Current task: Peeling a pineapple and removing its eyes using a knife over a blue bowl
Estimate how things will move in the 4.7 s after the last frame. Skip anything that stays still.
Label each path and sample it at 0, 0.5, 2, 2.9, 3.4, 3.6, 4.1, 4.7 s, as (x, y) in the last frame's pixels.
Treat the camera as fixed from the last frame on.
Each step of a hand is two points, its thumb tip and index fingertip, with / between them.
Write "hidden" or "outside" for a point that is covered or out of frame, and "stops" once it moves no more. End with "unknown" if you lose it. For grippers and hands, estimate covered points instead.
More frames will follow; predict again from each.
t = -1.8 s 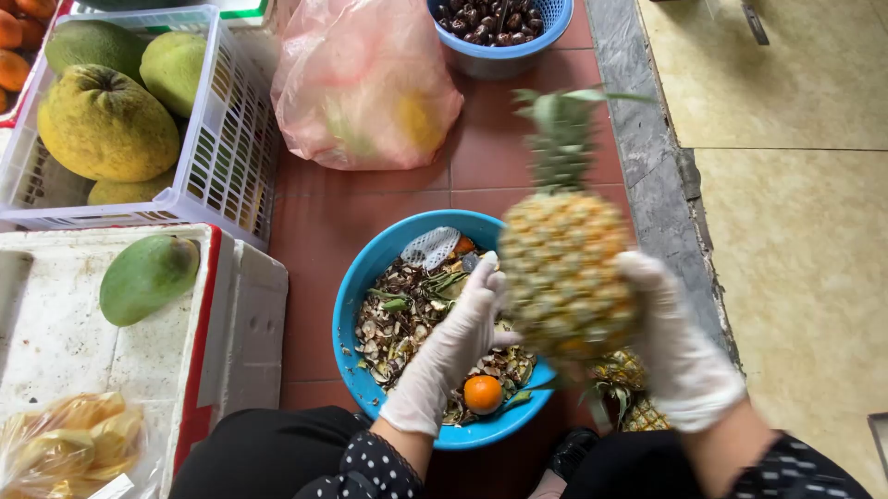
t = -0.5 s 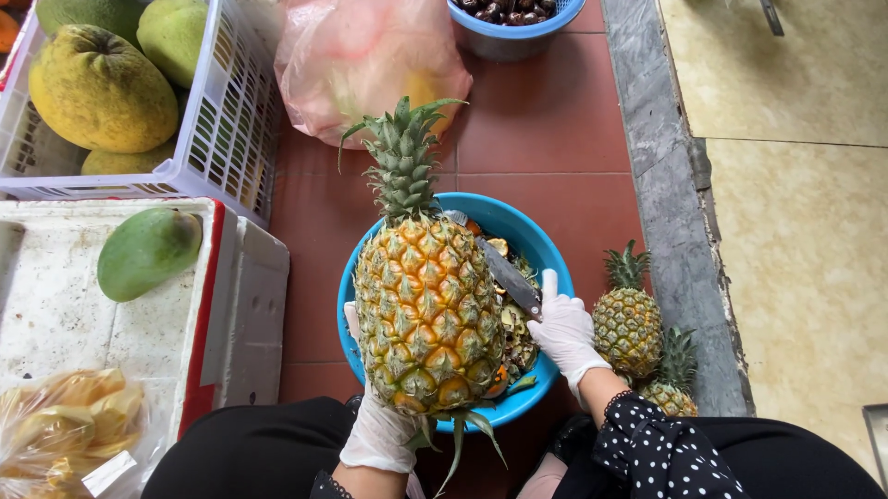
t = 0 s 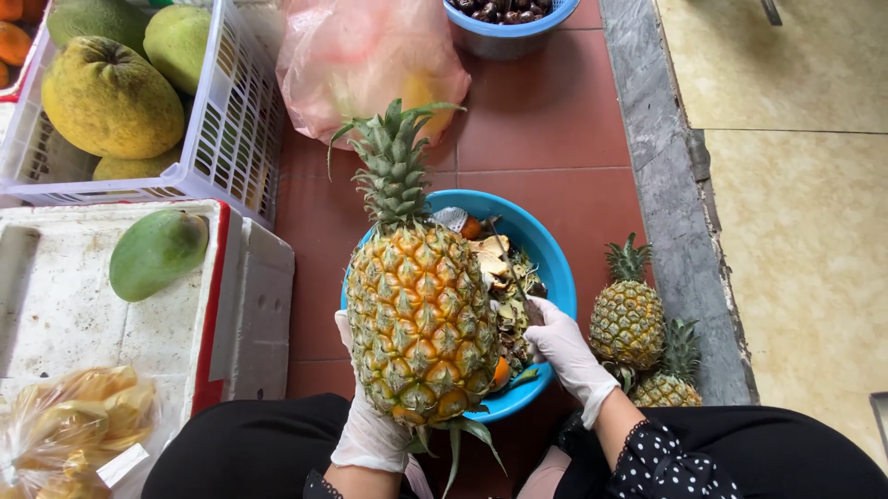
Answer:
yellow-green pineapple: (420, 319) (445, 357) (460, 377) (467, 382) (490, 387) (494, 390) (491, 419) (445, 356)
dark-bladed knife with reddish handle: (533, 310) (546, 329) (475, 300) (496, 312) (526, 339) (515, 317) (531, 374) (495, 327)
left hand: (358, 299)/(407, 283) (407, 342)/(423, 321) (477, 372)/(419, 335) (494, 388)/(417, 330) (517, 409)/(457, 346) (521, 421)/(463, 350) (501, 401)/(499, 379) (480, 373)/(415, 318)
right hand: (525, 337)/(524, 301) (543, 347)/(535, 334) (477, 302)/(512, 330) (535, 331)/(504, 320) (545, 356)/(588, 357) (519, 326)/(554, 333) (533, 377)/(562, 409) (511, 338)/(553, 355)

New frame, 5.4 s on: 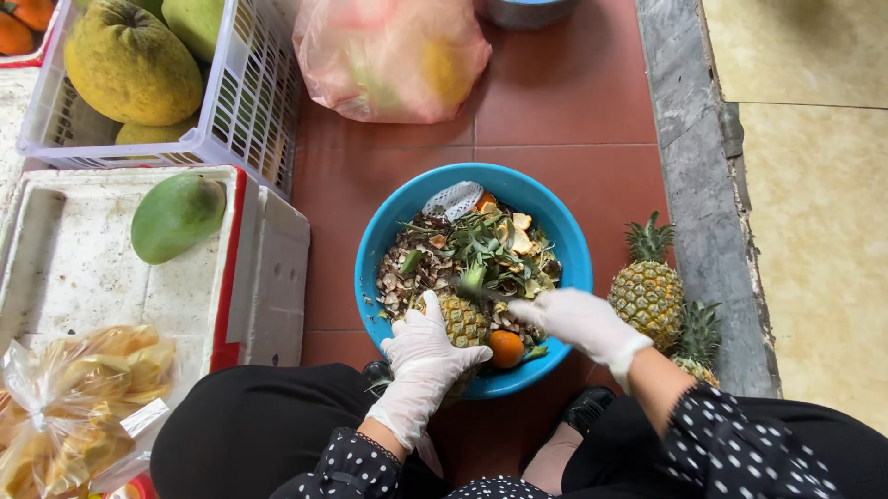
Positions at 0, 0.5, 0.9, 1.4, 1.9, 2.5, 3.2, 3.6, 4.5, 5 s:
yellow-green pineapple: (458, 328) (472, 354) (480, 344) (452, 341) (462, 351) (453, 340) (449, 342) (470, 349) (456, 270) (464, 268)
dark-bladed knife with reddish handle: (497, 297) (521, 310) (511, 293) (518, 323) (510, 301) (544, 343) (478, 255) (527, 253) (496, 290) (520, 288)
left hand: (492, 350)/(424, 295) (506, 346)/(450, 308) (511, 353)/(445, 304) (486, 372)/(456, 293) (488, 384)/(460, 305) (479, 375)/(434, 300) (469, 380)/(432, 304) (487, 394)/(462, 306) (469, 288)/(469, 292) (482, 308)/(427, 289)
right hand: (503, 300)/(535, 326) (549, 326)/(585, 342) (516, 305)/(553, 313) (544, 338)/(582, 352) (508, 309)/(544, 317) (547, 339)/(572, 378) (499, 281)/(502, 327) (493, 296)/(498, 280) (468, 302)/(465, 294) (543, 327)/(549, 325)

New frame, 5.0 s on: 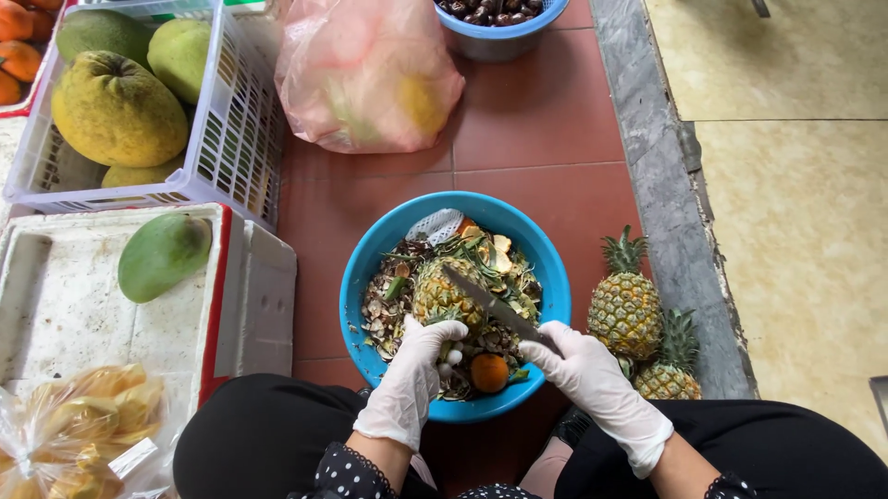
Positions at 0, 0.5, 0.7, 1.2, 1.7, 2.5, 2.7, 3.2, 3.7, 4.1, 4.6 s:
dark-bladed knife with reddish handle: (499, 309) (493, 325) (488, 306) (486, 303) (465, 274) (487, 284) (485, 275) (491, 319) (482, 300) (474, 273) (473, 263)
left hand: (465, 330)/(412, 314) (457, 333)/(400, 303) (467, 333)/(417, 304) (463, 337)/(413, 306) (458, 337)/(404, 305) (453, 346)/(402, 302) (452, 345)/(399, 299) (452, 313)/(403, 288) (445, 332)/(401, 285) (439, 335)/(403, 289) (434, 347)/(399, 292)
right hand: (522, 346)/(530, 344) (513, 351)/(548, 341) (497, 325)/(534, 331) (493, 315)/(525, 337) (471, 283)/(500, 311) (496, 291)/(528, 318) (491, 281)/(524, 327) (512, 342)/(544, 341) (491, 313)/(522, 329) (473, 277)/(498, 299) (476, 273)/(504, 305)

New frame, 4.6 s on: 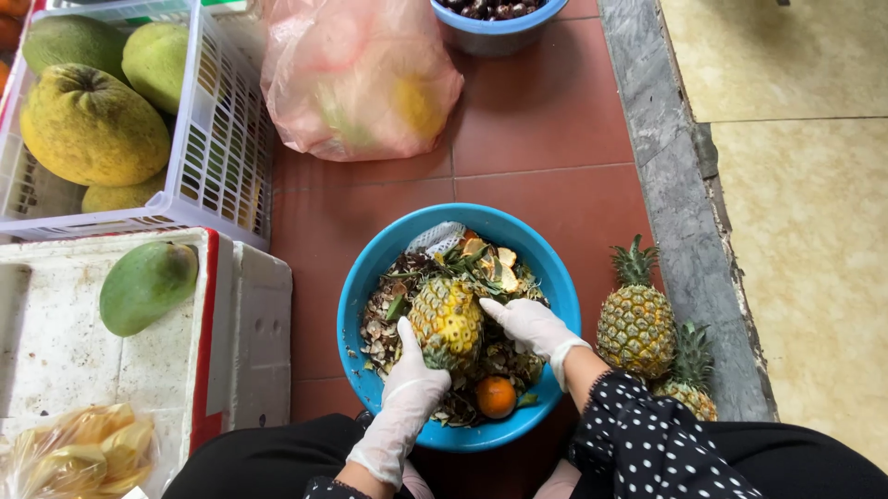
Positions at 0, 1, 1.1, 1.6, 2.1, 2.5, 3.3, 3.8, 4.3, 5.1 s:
yellow-green pineapple: (445, 320) (447, 310) (446, 309) (445, 303) (444, 300) (444, 301) (442, 304) (442, 313) (443, 321) (447, 298)
dark-bladed knife with reddish handle: (476, 287) (495, 351) (494, 349) (491, 344) (487, 336) (486, 341) (473, 318) (472, 294) (473, 280) (488, 338)
left hand: (436, 380)/(397, 318) (455, 364)/(393, 328) (453, 361)/(395, 326) (452, 357)/(393, 322) (452, 350)/(399, 324) (447, 353)/(413, 329) (449, 358)/(405, 326) (444, 363)/(393, 325) (439, 379)/(390, 329) (459, 355)/(394, 315)
right hand: (479, 298)/(509, 331) (518, 380)/(549, 371) (516, 376)/(552, 376) (511, 371)/(548, 361) (504, 357)/(541, 350) (507, 367)/(542, 355) (480, 335)/(519, 347) (472, 306)/(505, 327) (475, 292)/(504, 333) (504, 363)/(541, 359)

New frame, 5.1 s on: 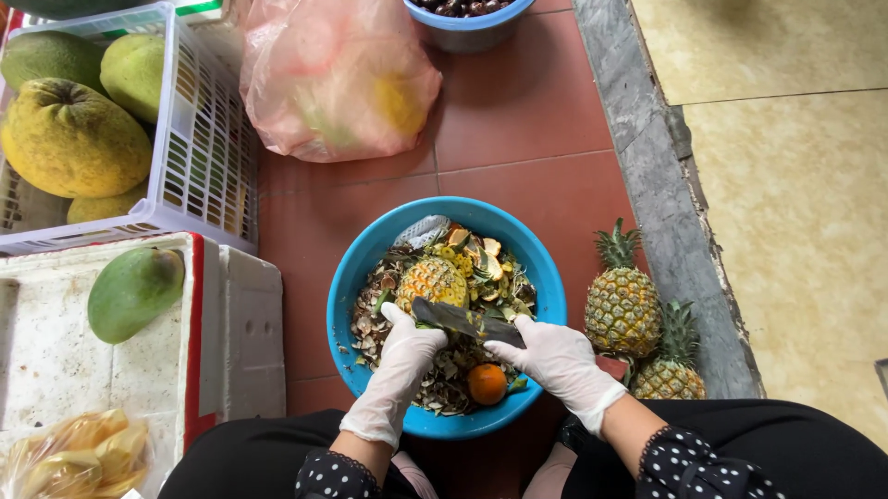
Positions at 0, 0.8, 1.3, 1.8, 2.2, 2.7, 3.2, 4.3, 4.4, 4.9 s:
dark-bladed knife with reddish handle: (472, 323) (457, 286) (464, 279) (473, 278) (464, 313) (463, 304) (466, 264) (465, 276) (470, 266) (467, 334)
left hand: (446, 343)/(381, 308) (438, 350)/(375, 311) (438, 355)/(378, 315) (433, 346)/(377, 312) (436, 338)/(377, 310) (438, 336)/(384, 310) (432, 335)/(383, 309) (432, 339)/(382, 324) (432, 331)/(390, 331) (427, 340)/(374, 300)
right hand: (488, 345)/(525, 341) (465, 299)/(496, 313) (468, 287)/(502, 313) (485, 291)/(505, 333) (477, 337)/(504, 324) (474, 321)/(502, 334) (476, 286)/(488, 333) (462, 284)/(481, 326) (485, 282)/(481, 331) (482, 361)/(512, 355)

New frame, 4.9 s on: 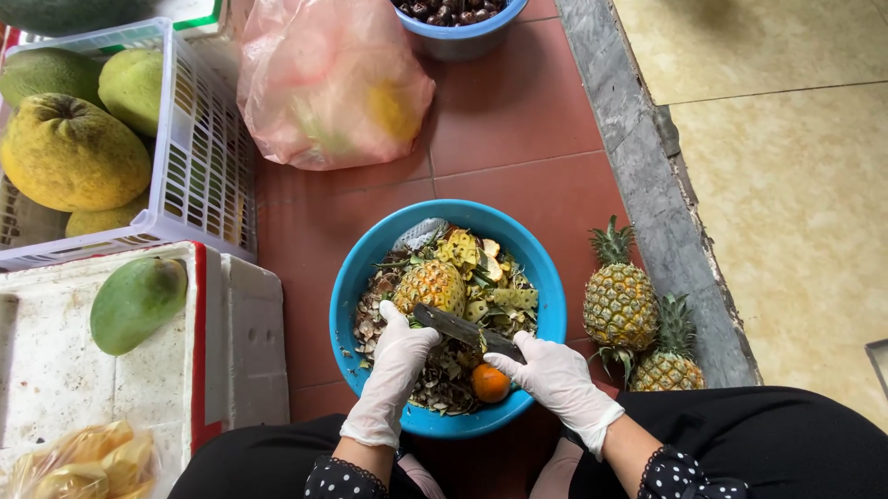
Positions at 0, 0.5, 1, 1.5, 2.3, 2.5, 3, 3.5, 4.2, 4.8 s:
dark-bladed knife with reddish handle: (470, 333) (446, 284) (460, 280) (461, 283) (474, 315) (473, 331) (441, 285) (453, 276) (456, 284) (469, 266)
left hand: (433, 338)/(377, 302) (438, 331)/(380, 299) (439, 340)/(383, 303) (436, 348)/(380, 308) (437, 337)/(373, 313) (435, 336)/(371, 313) (436, 333)/(375, 312) (436, 336)/(375, 313) (436, 351)/(378, 324) (432, 339)/(377, 315)
right hand: (487, 358)/(516, 351) (454, 297)/(483, 308) (461, 291)/(488, 305) (474, 295)/(508, 319) (497, 343)/(515, 328) (493, 355)/(524, 337) (453, 298)/(484, 320) (452, 282)/(480, 300) (467, 294)/(500, 320) (490, 281)/(499, 328)

